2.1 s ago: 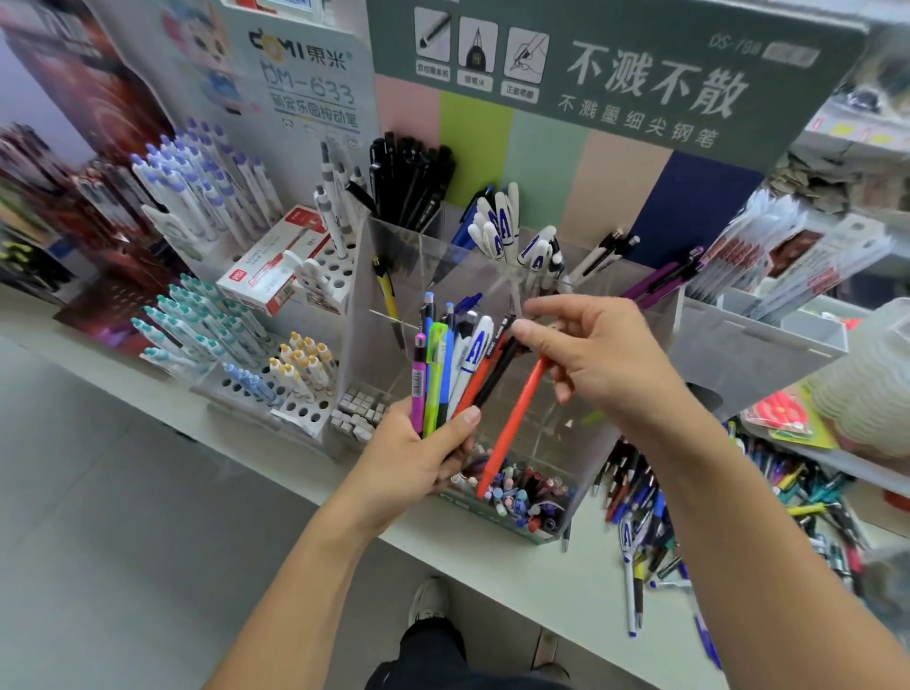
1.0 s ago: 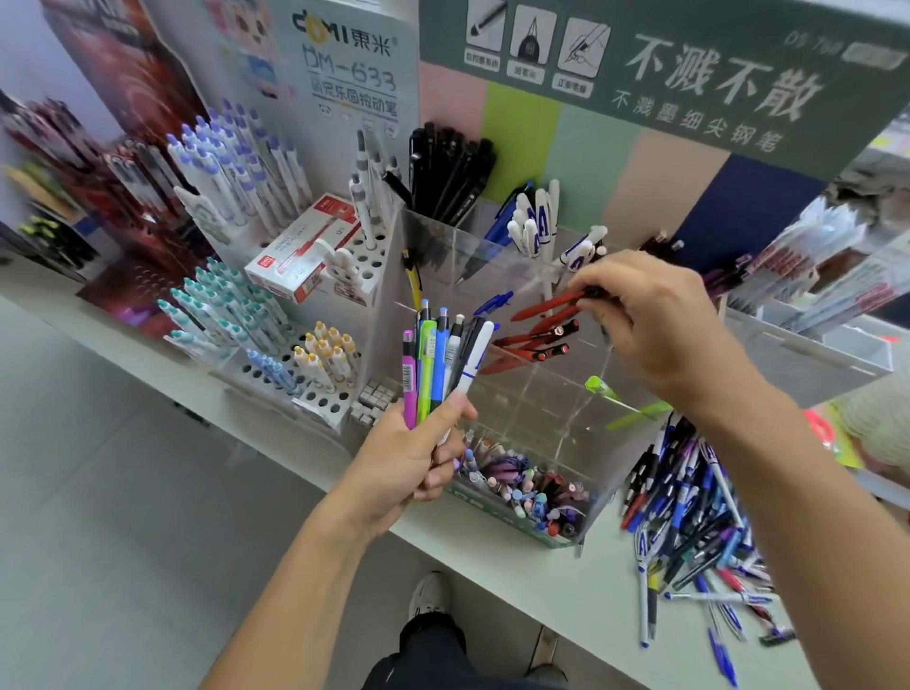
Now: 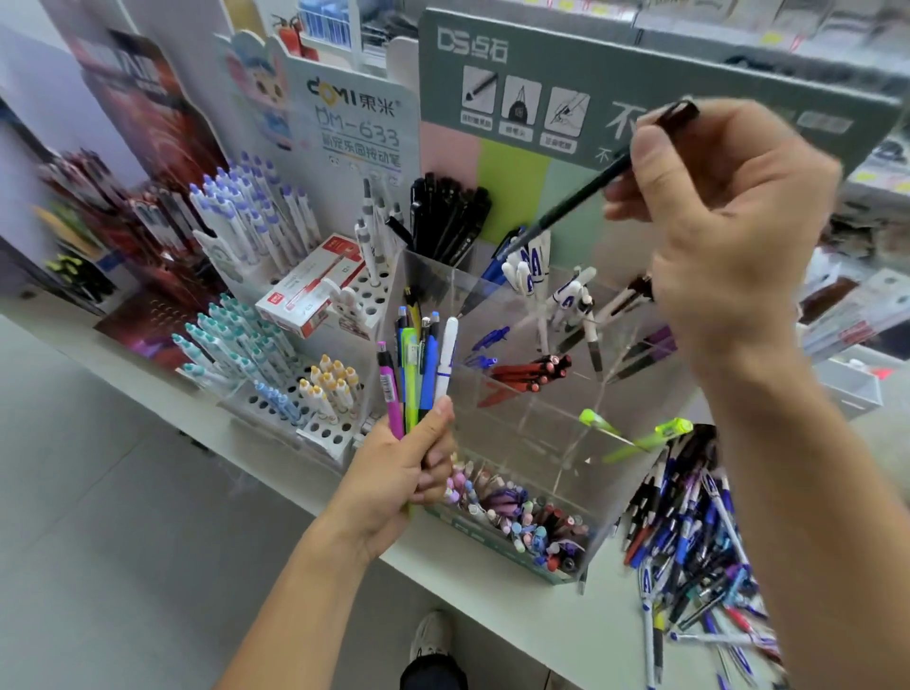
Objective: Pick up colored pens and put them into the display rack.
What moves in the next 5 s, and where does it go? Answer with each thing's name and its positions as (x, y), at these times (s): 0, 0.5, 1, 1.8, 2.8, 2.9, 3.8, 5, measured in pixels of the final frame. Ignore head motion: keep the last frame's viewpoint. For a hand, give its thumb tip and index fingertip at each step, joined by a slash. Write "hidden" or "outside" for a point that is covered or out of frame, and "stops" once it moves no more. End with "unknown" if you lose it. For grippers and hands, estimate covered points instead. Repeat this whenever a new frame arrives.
black pen: (594, 185) (436, 211) hidden hidden hidden hidden hidden hidden
white pen with blue clip: (445, 366) (430, 358) (473, 375) (631, 428) hidden hidden hidden hidden
lime green pen: (411, 380) (404, 372) (434, 374) (538, 405) (576, 416) (693, 354) (630, 432) hidden
pair of blue pens: (429, 367) (417, 358) (463, 359) (565, 402) (552, 377) (515, 372) (567, 390) (525, 458)
white pen with black grip: (468, 375) (458, 366) (447, 356) hidden (538, 379) (504, 373) (547, 396) (479, 440)
purple pen with black grip: (391, 394) (374, 380) (411, 377) (525, 421) (517, 397) (490, 397) (509, 411) (470, 437)
left hand: (455, 403)/(449, 426) (430, 387)/(442, 408) (465, 394)/(497, 403) (559, 431)/(558, 459) (550, 400)/(553, 441) (519, 398)/(530, 432) (561, 422)/(581, 445) (498, 448)/(493, 474)
right hand: (638, 137)/(631, 149) (443, 193)/(438, 180) (505, 214)/(509, 237) (618, 361)/(611, 335) (617, 363)/(609, 377) (767, 322)/(744, 323) (643, 404)/(650, 402) (536, 428)/(537, 431)

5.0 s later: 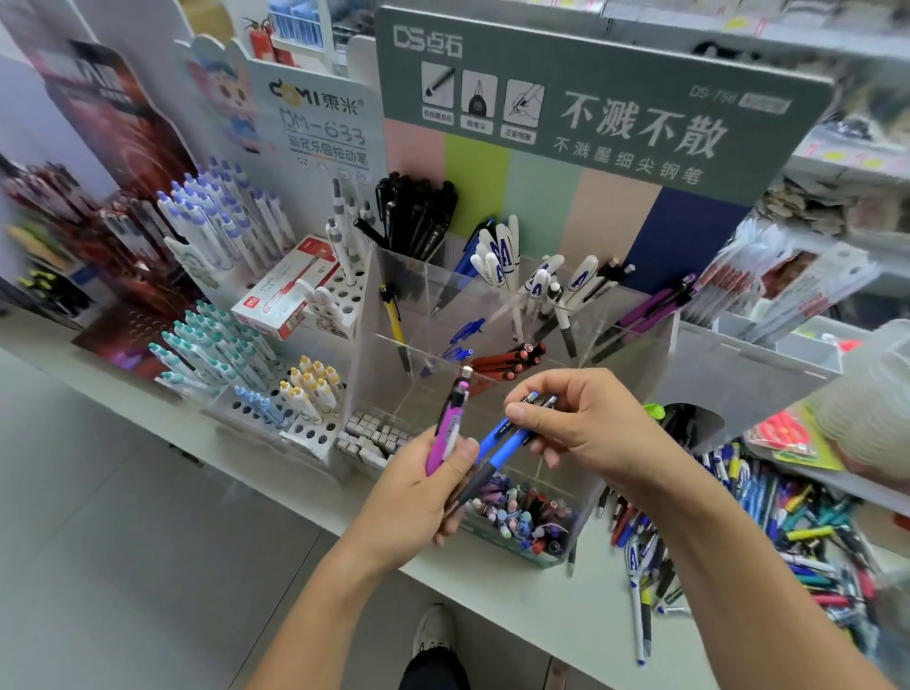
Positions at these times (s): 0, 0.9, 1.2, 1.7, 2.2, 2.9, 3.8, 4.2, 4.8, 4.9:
pair of blue pens: (500, 444) (476, 207) (468, 236) (459, 248) stops
white pen with black grip: (454, 430) (405, 348) (404, 354) (491, 403) (656, 230) (595, 285) hidden hidden hidden hidden
purple pen with black grip: (445, 427) (394, 361) (395, 365) (479, 401) (456, 330) (517, 261) (460, 271) (446, 270) (648, 290) (756, 261)
white pen with blue clip: hidden hidden hidden (580, 277) (580, 277) (580, 277) (593, 222) (524, 259) hidden hidden
left hand: (472, 436)/(469, 462) (422, 361)/(445, 383) (422, 367)/(445, 389) (488, 397)/(522, 437) (473, 342)/(505, 348) (526, 270)/(545, 261) (474, 281)/(505, 279) (463, 281)/(493, 305) (641, 334)/(632, 308) (618, 301)/(565, 258)
right hand: (509, 414)/(510, 417) (494, 191)/(492, 181) (458, 211)/(478, 210) (515, 355)/(507, 373) (721, 196)/(698, 198) (605, 280)/(603, 258) (592, 172)/(594, 186) (505, 246)/(517, 262) (689, 267)/(682, 271) (813, 230)/(800, 240)

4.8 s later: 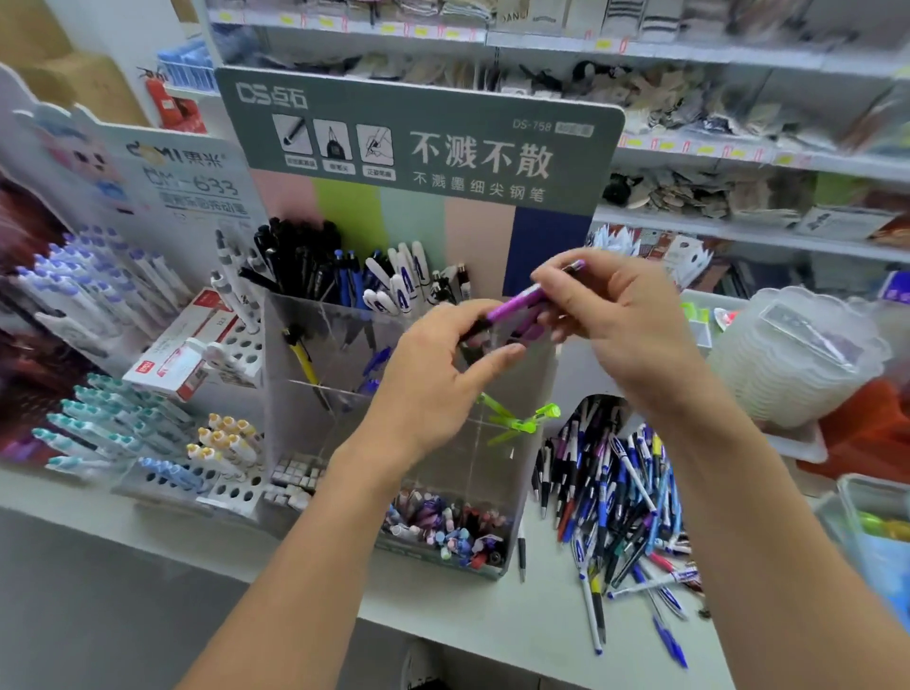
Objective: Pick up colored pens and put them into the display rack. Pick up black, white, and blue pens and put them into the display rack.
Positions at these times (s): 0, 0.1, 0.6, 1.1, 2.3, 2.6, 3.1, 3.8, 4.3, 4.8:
purple pen with black grip: (519, 302) (600, 264) (528, 334) stops
three white pens with black grips: hidden hidden hidden hidden hidden hidden (564, 492) (548, 493) (588, 502) (581, 441)
pair of white pens with black grips: hidden hidden hidden hidden hidden hidden hidden hidden (568, 512) (562, 486)
blue pen with black grip: hidden hidden hidden hidden hidden hidden hidden (548, 549) (603, 592) (619, 536)
white pen with blue clip: hidden hidden hidden hidden hidden hidden hidden hidden (576, 479) (596, 475)
left hand: (516, 344)/(507, 320) (490, 317)/(440, 283) (469, 358)/(446, 291) (627, 586)/(579, 525) (551, 526)/(571, 487) (558, 530)/(565, 488) (594, 527)/(554, 497) (563, 511)/(552, 506) (607, 537)/(603, 542) (624, 488)/(612, 488)
right hand: (544, 277)/(536, 283) (636, 232)/(626, 242) (543, 307)/(545, 287) (630, 535)/(650, 562) (572, 481)/(571, 452) (558, 454)/(576, 414) (624, 495)/(626, 475) (580, 592)/(609, 611) (644, 550)/(620, 572) (681, 532)/(623, 513)

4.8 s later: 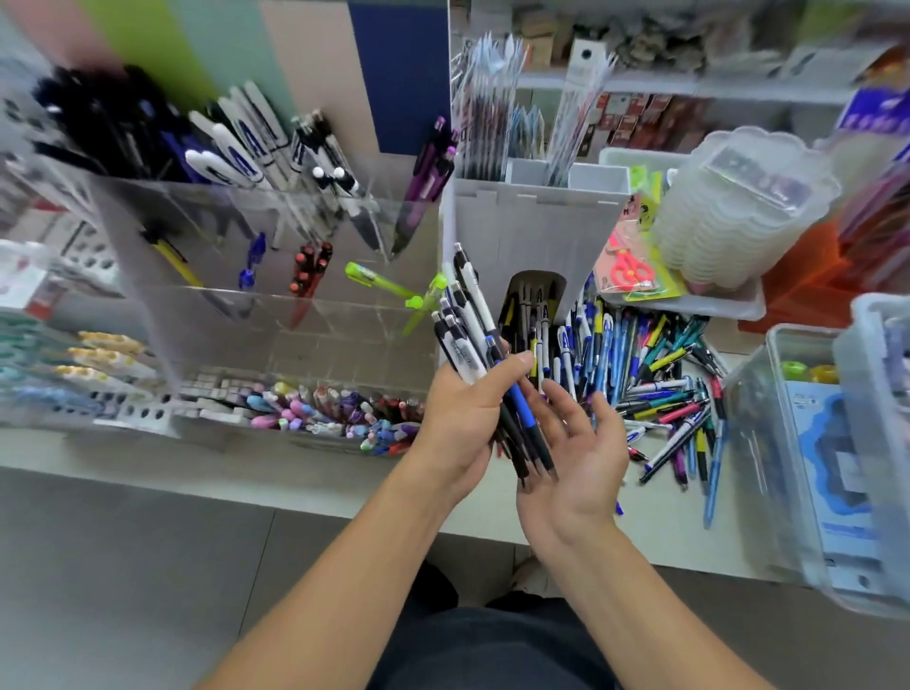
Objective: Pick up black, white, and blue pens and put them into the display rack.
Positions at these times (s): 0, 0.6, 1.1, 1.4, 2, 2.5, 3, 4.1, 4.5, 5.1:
three white pens with black grips: (481, 313) (545, 347) (368, 343) (294, 329) (362, 234) (318, 131) (318, 168) (274, 159) stops
pair of white pens with black grips: (462, 363) (495, 398) (310, 399) (244, 393) (261, 353) (248, 340) (258, 338) (244, 325) (321, 347) (299, 348)
blue pen with black grip: (520, 405) (522, 435) (338, 444) (274, 435) (291, 359) (280, 341) (289, 342) (276, 325) hidden hidden
white pen with blue clip: (504, 349) (521, 332) (318, 318) (244, 321) (263, 285) (242, 276) (252, 275) (233, 254) (316, 290) (289, 301)
magenta pen with black grip: hidden hidden hidden hidden hidden hidden hidden hidden (301, 290) (277, 295)
left hand: (526, 357)/(514, 358) (558, 426)/(547, 424) (372, 417)/(367, 388) (312, 406)/(291, 347) (321, 372)/(307, 316) (312, 345)/(293, 318) (314, 345)/(305, 313) (306, 329)/(287, 300) (362, 355)/(326, 312) (353, 382)/(323, 324)
right hand: (587, 395)/(534, 384) (602, 333)/(575, 347) (347, 323)/(356, 319) (261, 339)/(269, 349) (373, 177)/(354, 197) (290, 108)/(308, 118) (289, 106)/(314, 116) (238, 160)/(289, 192) (253, 307)/(309, 318) (279, 333)/(282, 330)

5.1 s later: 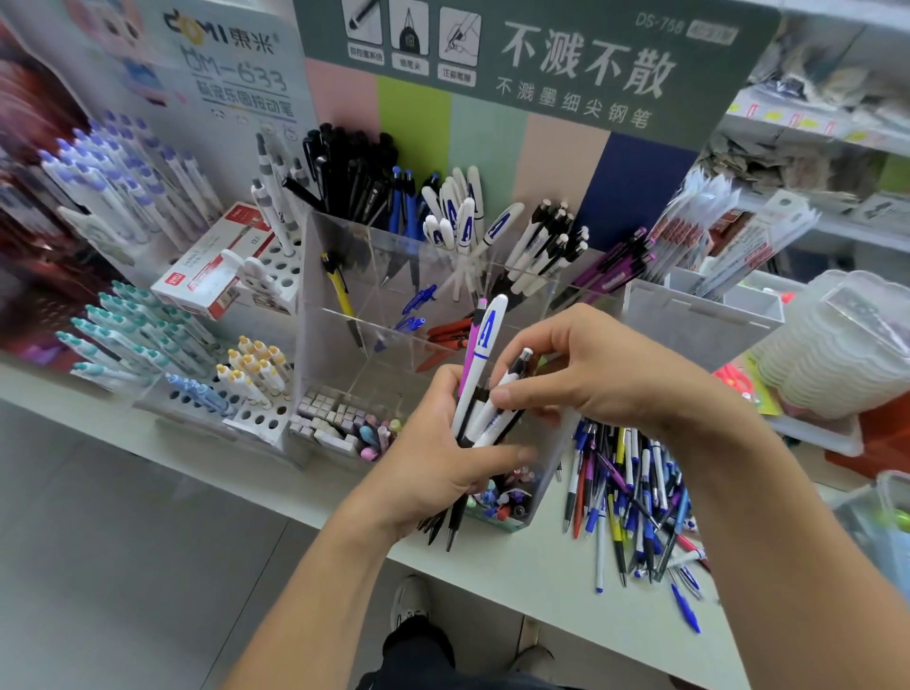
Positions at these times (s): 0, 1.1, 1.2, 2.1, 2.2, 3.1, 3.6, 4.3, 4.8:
pair of white pens with black grips: (491, 410) (520, 373) (586, 292) (531, 259) hidden hidden hidden hidden hidden
few white and black click pens: hidden hidden (458, 387) (448, 370) (451, 368) (544, 295) (532, 214) (543, 229) (527, 216)
blue pen with black grip: hidden hidden (477, 387) (472, 359) (472, 362) (518, 364) (481, 361) (434, 358) (418, 345)
white pen with blue clip: (479, 361) (464, 342) (450, 342) (435, 308) (440, 312) (494, 318) (424, 326) (413, 329) (378, 318)
magenta pen with black grip: (469, 353) (450, 342) (436, 340) (422, 309) (428, 308) (459, 317) (398, 331) (399, 328) (369, 312)
left hand: (531, 452)/(502, 388) (502, 397)/(507, 360) (492, 396)/(488, 358) (490, 386)/(504, 368) (489, 392)/(491, 359) (525, 390)/(530, 358) (445, 364)/(458, 358) (437, 371)/(472, 358) (411, 354)/(421, 355)
right hand: (490, 395)/(489, 392) (554, 355)/(540, 345) (614, 285)/(602, 271) (504, 238)/(532, 212) (479, 231)/(513, 218) (588, 248)/(575, 237) (542, 173)/(541, 155) (568, 203)/(557, 191) (437, 330)/(437, 317)

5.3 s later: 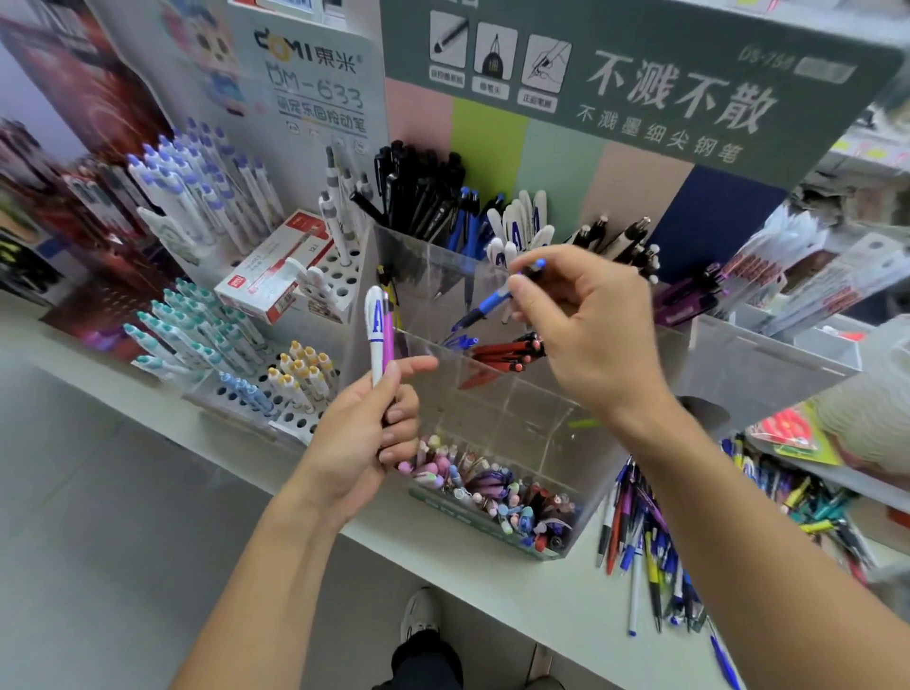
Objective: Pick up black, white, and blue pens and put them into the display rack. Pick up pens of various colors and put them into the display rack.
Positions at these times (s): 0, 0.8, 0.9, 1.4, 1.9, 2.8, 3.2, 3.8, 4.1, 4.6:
blue pen with black grip: (493, 299) (475, 233) (475, 233) (475, 233) (475, 233) hidden hidden hidden hidden hidden
white pen with blue clip: (377, 339) (506, 338) (509, 337) (551, 236) (579, 265) hidden hidden hidden hidden hidden
magenta pen with black grip: (388, 344) (535, 361) (538, 359) (467, 346) (612, 350) (666, 314) stops
bunch of purple, yellow and blue pens: hidden hidden hidden hidden hidden (666, 497) (639, 500) (622, 497) (608, 496) (626, 527)
left hand: (397, 363)/(433, 364) (509, 369)/(515, 404) (512, 371)/(519, 405) (465, 370)/(494, 381) (596, 378)/(618, 347) (720, 539)/(657, 495) (669, 479)/(589, 455) (635, 493)/(616, 483) (623, 488)/(617, 482) (634, 522)/(640, 525)
right hand: (521, 279)/(511, 274) (531, 308)/(544, 299) (539, 304)/(528, 293) (581, 194)/(579, 199) (650, 300)/(639, 314) (746, 502)/(747, 533) (681, 574)/(725, 613) (618, 591)/(660, 616) (633, 593)/(650, 614) (666, 596)/(677, 623)

